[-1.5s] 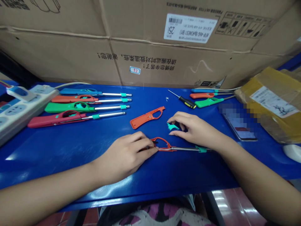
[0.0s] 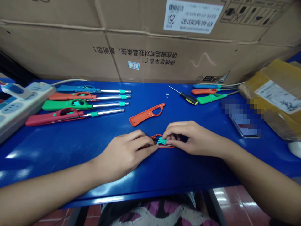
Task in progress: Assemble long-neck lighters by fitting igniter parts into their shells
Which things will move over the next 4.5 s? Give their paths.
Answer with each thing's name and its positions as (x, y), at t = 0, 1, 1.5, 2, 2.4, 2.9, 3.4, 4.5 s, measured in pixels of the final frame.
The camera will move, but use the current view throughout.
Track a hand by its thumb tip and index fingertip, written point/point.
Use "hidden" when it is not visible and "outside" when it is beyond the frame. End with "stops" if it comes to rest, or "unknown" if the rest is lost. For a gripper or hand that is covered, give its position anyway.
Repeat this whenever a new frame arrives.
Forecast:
right hand: (168, 142)/(164, 143) (168, 142)/(167, 148) (167, 145)/(170, 150) (165, 146)/(170, 149) (166, 145)/(169, 149) (160, 146)/(157, 141) (160, 146)/(157, 141) (161, 148)/(157, 143)

